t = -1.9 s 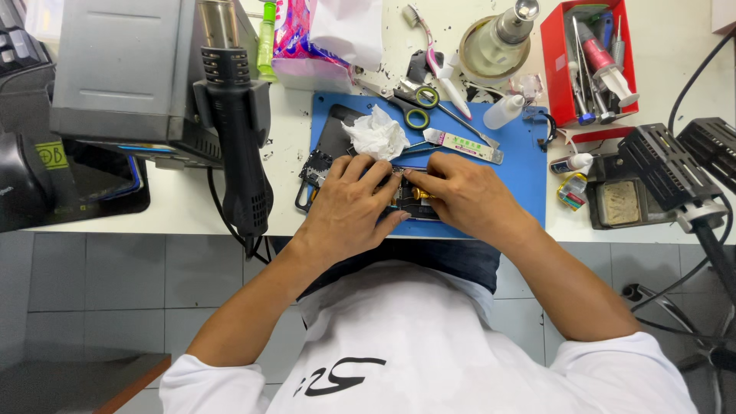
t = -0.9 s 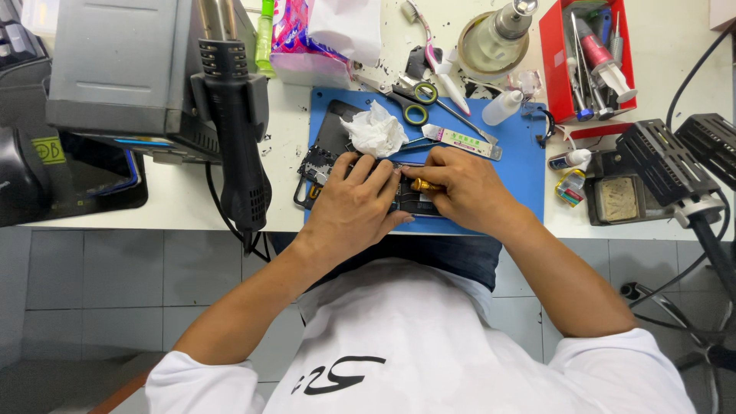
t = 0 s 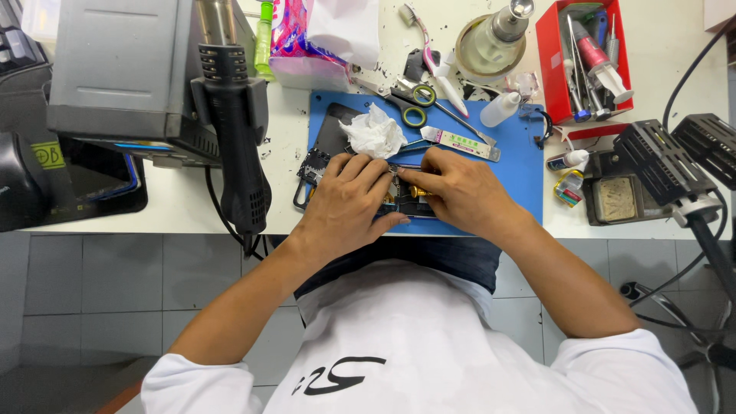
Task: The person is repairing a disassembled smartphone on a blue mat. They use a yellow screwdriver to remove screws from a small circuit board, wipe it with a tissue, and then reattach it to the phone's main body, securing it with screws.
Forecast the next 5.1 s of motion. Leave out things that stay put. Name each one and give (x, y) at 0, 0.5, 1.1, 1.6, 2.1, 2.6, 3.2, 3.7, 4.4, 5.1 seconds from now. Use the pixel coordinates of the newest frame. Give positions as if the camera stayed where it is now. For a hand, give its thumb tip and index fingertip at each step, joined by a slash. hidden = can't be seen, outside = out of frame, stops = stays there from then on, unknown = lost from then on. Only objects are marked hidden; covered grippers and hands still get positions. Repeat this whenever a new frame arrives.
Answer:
yellow screwdriver: (420, 192) (417, 197) (414, 198) (420, 196) (417, 196) (421, 205) (475, 172) (487, 130) (487, 120) (417, 117)
left hand: (405, 217)/(389, 178) (399, 212)/(389, 182) (388, 212)/(390, 180) (375, 196)/(386, 183) (370, 194)/(382, 187) (357, 185)/(370, 183) (358, 177)/(359, 174) (440, 197)/(441, 192) (429, 192)/(432, 188) (388, 175)/(403, 150)
right hand: (429, 191)/(406, 178) (428, 195)/(402, 178) (425, 188)/(402, 176) (423, 188)/(409, 176) (428, 192)/(404, 181) (431, 196)/(402, 180) (455, 184)/(455, 139) (489, 150)/(479, 127) (473, 138)/(479, 129) (425, 135)/(412, 126)

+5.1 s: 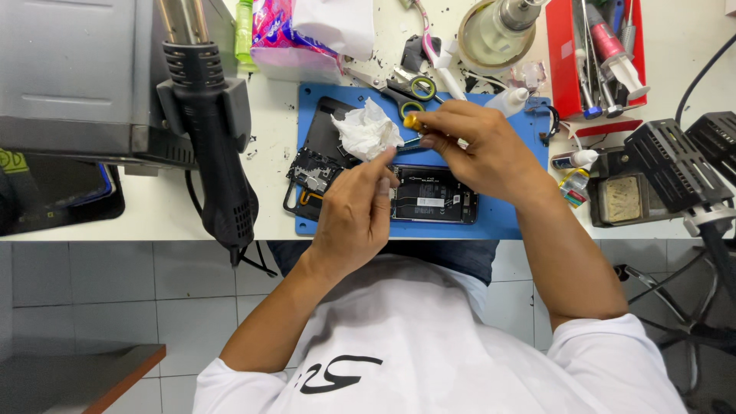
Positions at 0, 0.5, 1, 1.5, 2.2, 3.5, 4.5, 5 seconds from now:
yellow screwdriver: (415, 123) (461, 147) (513, 172) stops
crumpled white tissue: (367, 130) (367, 130) (367, 130) (367, 130) (382, 90) stops
small black circuit board cover: (313, 173) (313, 173) (313, 173) (313, 173) (313, 173) (400, 148) (429, 113) (415, 131)
left hand: (383, 180)/(399, 152) (382, 176)/(398, 152) (320, 152)/(351, 127) (311, 174)/(336, 141) (302, 195)/(312, 161) (385, 153)/(398, 163) (414, 116)/(425, 132) (419, 132)/(419, 152)
right hand: (422, 134)/(409, 124) (471, 155)/(467, 144) (371, 264)/(389, 230) (396, 174)/(388, 180) (399, 111)/(396, 95) (429, 134)/(427, 144) (438, 124)/(442, 94) (430, 120)/(426, 134)

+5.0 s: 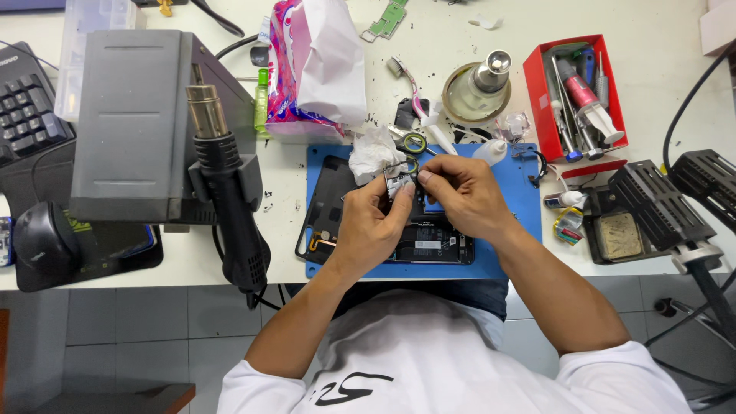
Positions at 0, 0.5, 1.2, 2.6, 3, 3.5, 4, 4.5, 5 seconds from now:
small black circuit board cover: (403, 184) (399, 189) (380, 184) (396, 186) (404, 189) (403, 190) (401, 190) (403, 195) (374, 185)
left hand: (407, 184)/(410, 201) (406, 187)/(412, 198) (388, 177)/(398, 185) (403, 173)/(410, 176) (406, 175)/(412, 177) (409, 174)/(416, 178) (406, 173)/(414, 176) (407, 178)/(414, 180) (371, 169)/(380, 159)
right hand: (420, 172)/(416, 184) (424, 168)/(426, 187) (424, 159)/(422, 163) (414, 177)/(411, 173) (429, 162)/(417, 175) (418, 169)/(411, 174) (424, 174)/(414, 172) (418, 167)/(414, 181) (441, 180)/(436, 178)

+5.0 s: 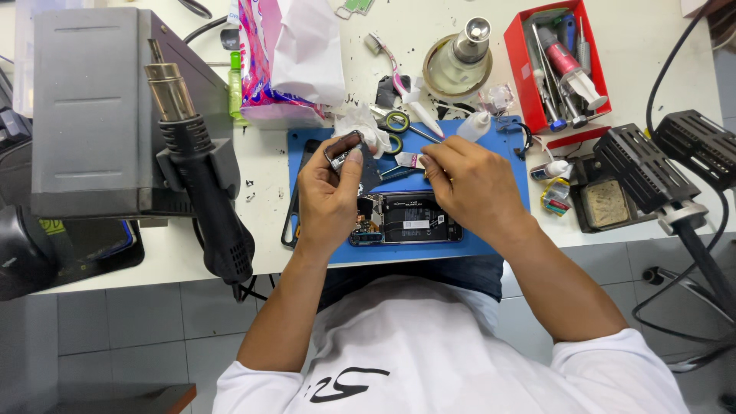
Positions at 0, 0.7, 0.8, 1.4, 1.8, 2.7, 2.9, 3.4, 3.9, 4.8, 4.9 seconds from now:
small black circuit board cover: (355, 163) (312, 168) (311, 163) (352, 148) (365, 147) (367, 147) (368, 148) (370, 151) (367, 157) (382, 162) (381, 162)
dark blue tweezers: (400, 171) (381, 183) (398, 177) (409, 151) (407, 143) (407, 141) (408, 142) (406, 140) (404, 140) (422, 146) (429, 142)
left hand: (354, 150)/(363, 139) (297, 152)/(305, 134) (299, 146)/(307, 127) (344, 131)/(355, 116) (364, 134)/(368, 113) (365, 134)/(374, 111) (367, 137)/(377, 116) (369, 138)/(375, 114) (365, 140)/(374, 119) (380, 151)/(391, 127) (378, 154)/(389, 127)
right hand: (426, 158)/(422, 157) (401, 182)/(399, 179) (420, 183)/(400, 176) (411, 169)/(408, 147) (398, 141)/(389, 135) (396, 138)/(385, 132) (396, 139)/(384, 134) (399, 136)/(389, 130) (394, 143)/(390, 134) (419, 137)/(415, 136) (422, 133)/(418, 136)

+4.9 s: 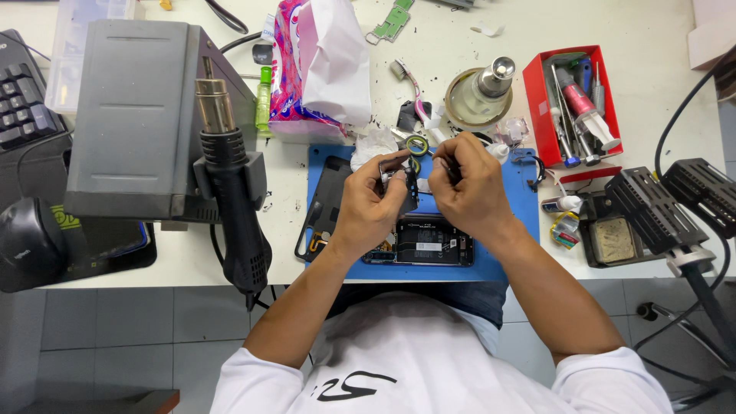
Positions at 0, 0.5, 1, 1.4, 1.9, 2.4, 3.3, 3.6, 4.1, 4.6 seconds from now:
small black circuit board cover: (400, 184) (398, 186) (403, 187) (406, 190) (401, 192) (410, 198) (410, 196) (410, 194) (408, 186) (419, 188)
left hand: (399, 176)/(411, 152) (399, 169)/(407, 147) (404, 172)/(418, 162) (407, 185)/(423, 175) (402, 177)/(417, 166) (409, 180)/(423, 172) (410, 174)/(426, 165) (410, 179)/(425, 169) (409, 169)/(410, 154) (401, 165)/(409, 170)
right hand: (441, 159)/(438, 162) (431, 156)/(423, 149) (421, 164)/(419, 167) (430, 162)/(428, 166) (431, 163)/(430, 176) (428, 150)/(419, 171) (428, 152)/(419, 169) (429, 153)/(422, 172) (427, 159)/(423, 157) (433, 155)/(431, 160)

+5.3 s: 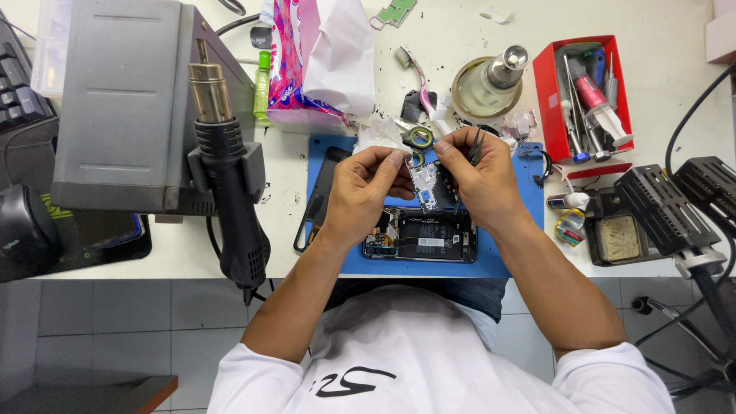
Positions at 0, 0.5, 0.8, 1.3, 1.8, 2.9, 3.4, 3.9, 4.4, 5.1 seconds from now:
small black circuit board cover: (430, 182) (421, 182) (405, 163) (403, 144) (403, 162) (388, 156) (391, 158) (404, 165) (398, 161) (408, 171)
dark blue tweezers: (473, 155) (463, 163) (464, 167) (456, 167) (456, 158) (439, 163) (444, 165) (447, 163) (456, 156) (446, 172)
left hand: (399, 155)/(412, 158) (403, 154)/(408, 162) (376, 143)/(383, 154) (367, 140)/(375, 151) (407, 163)/(414, 159) (391, 150)/(410, 150) (398, 155)/(417, 148) (411, 160)/(427, 153) (405, 161)/(423, 163) (409, 170)/(424, 178)
right hand: (439, 141)/(440, 149) (437, 141)/(433, 155) (434, 155)/(426, 154) (417, 175)/(421, 173) (425, 162)/(424, 171) (426, 150)/(417, 145) (427, 150)/(419, 150) (431, 147)/(425, 146) (426, 152)/(425, 148) (437, 160)/(433, 162)

